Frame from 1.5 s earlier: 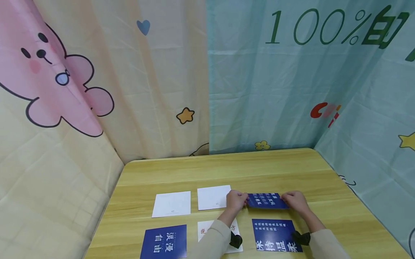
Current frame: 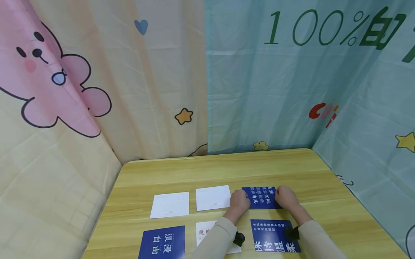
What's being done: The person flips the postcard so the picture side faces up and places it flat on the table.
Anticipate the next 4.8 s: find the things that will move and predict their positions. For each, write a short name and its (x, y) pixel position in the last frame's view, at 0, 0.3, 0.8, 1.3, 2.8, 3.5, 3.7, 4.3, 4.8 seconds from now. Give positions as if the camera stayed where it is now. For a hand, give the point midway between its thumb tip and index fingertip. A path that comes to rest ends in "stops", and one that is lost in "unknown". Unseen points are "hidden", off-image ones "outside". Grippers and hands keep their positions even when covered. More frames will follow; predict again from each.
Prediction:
left hand: (244, 202) (244, 203) (245, 203) (230, 185) (192, 201) (195, 202) stops
right hand: (277, 197) (278, 197) (277, 198) (276, 196) (237, 194) (234, 195) (233, 195) stops

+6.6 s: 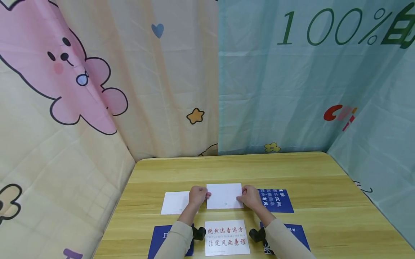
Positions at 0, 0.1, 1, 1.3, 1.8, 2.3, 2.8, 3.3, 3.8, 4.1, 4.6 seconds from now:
left hand: (206, 191) (206, 191) (203, 189) (202, 187) (202, 187) (202, 190) (202, 193) (202, 197) (203, 200) stops
right hand: (238, 198) (238, 197) (238, 191) (238, 188) (239, 187) (239, 188) (240, 191) (241, 194) (240, 198) stops

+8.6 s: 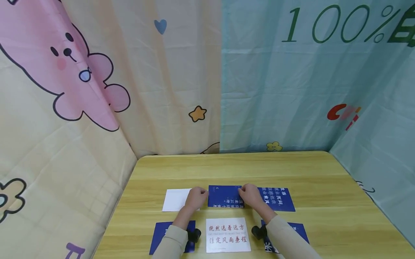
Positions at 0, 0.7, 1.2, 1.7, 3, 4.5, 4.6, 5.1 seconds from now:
left hand: (205, 197) (181, 191) (164, 194) (158, 197) (162, 196) stops
right hand: (239, 195) (220, 197) (205, 199) (202, 203) (197, 200) stops

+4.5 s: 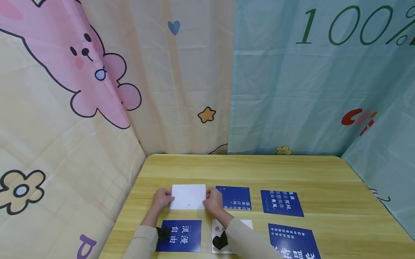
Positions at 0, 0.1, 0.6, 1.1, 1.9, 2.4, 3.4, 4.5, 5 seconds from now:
right hand: (203, 200) (204, 200) (204, 201) (202, 201) (202, 191) (202, 192) (200, 199) stops

